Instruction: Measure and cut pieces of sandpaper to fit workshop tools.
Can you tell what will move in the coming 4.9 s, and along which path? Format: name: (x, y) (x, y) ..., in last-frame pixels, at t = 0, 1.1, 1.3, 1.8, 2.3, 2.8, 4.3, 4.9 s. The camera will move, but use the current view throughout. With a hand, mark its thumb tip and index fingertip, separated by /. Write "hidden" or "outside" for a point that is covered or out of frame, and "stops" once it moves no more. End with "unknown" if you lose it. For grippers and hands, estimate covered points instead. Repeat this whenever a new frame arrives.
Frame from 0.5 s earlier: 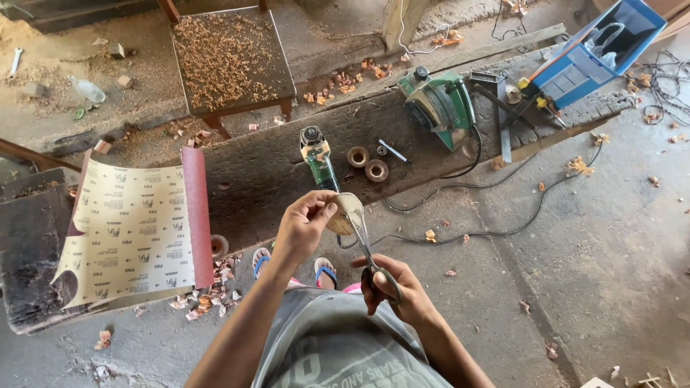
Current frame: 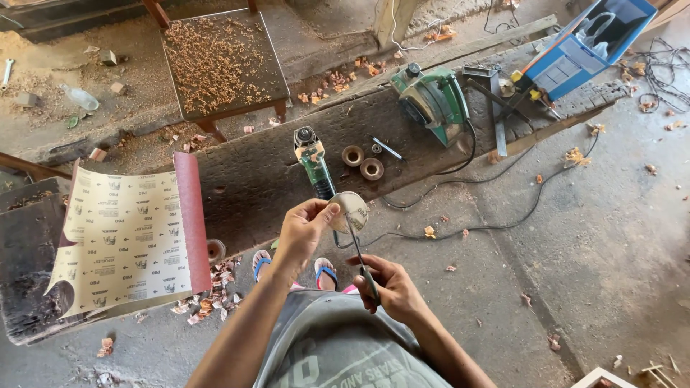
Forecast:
black-handled scissors: (363, 267) (366, 255) (366, 255) (367, 254) (366, 255) (368, 254) (377, 257) (375, 257)
round sandpaper disc: (348, 212) (364, 235) (363, 234) (365, 233) (363, 233) (366, 232) (372, 237) (372, 238)
left hand: (336, 208)/(338, 210) (354, 224)/(357, 231) (353, 223)/(356, 230) (354, 223)/(356, 230) (354, 223)/(357, 230) (356, 222)/(359, 230) (361, 227)/(361, 236) (361, 228)/(361, 238)
right hand: (356, 278)/(348, 263) (359, 265)/(352, 257) (358, 264)/(352, 256) (360, 263)/(353, 257) (359, 264)/(352, 258) (361, 263)/(354, 257) (369, 269)/(363, 263) (368, 271)/(363, 265)

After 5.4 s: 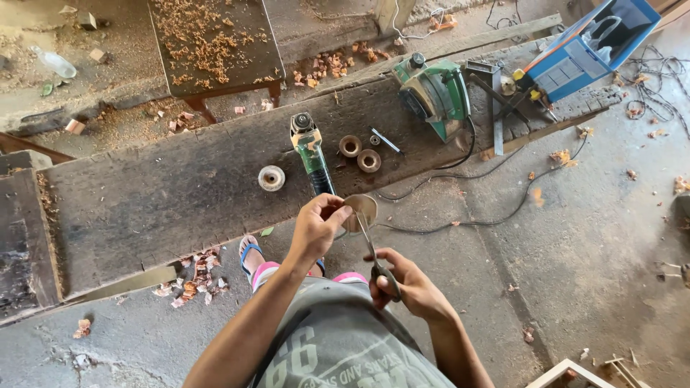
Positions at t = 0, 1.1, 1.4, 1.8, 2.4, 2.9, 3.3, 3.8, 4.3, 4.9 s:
black-handled scissors: (375, 262) (376, 249) (372, 247) (370, 246) (375, 249) (367, 250) (369, 246) (368, 248) (371, 246) (375, 245)
round sandpaper disc: (358, 212) (370, 232) (369, 232) (368, 231) (363, 204) (363, 221) (367, 226) stops
left hand: (349, 210)/(348, 208) (358, 222)/(360, 222) (359, 224)/(361, 231) (359, 223)/(360, 230) (350, 212)/(351, 210) (351, 214)/(351, 220) (356, 221)/(357, 226) (354, 221)/(356, 226) (358, 227)/(359, 231) (359, 212)/(360, 214)
right hand: (378, 275)/(366, 257) (380, 257)/(363, 251) (372, 256)/(360, 248) (369, 255)/(359, 245) (378, 257)/(359, 253) (361, 255)/(354, 250) (364, 255)/(355, 249) (362, 256)/(354, 248) (366, 255)/(358, 248) (370, 251)/(362, 244)

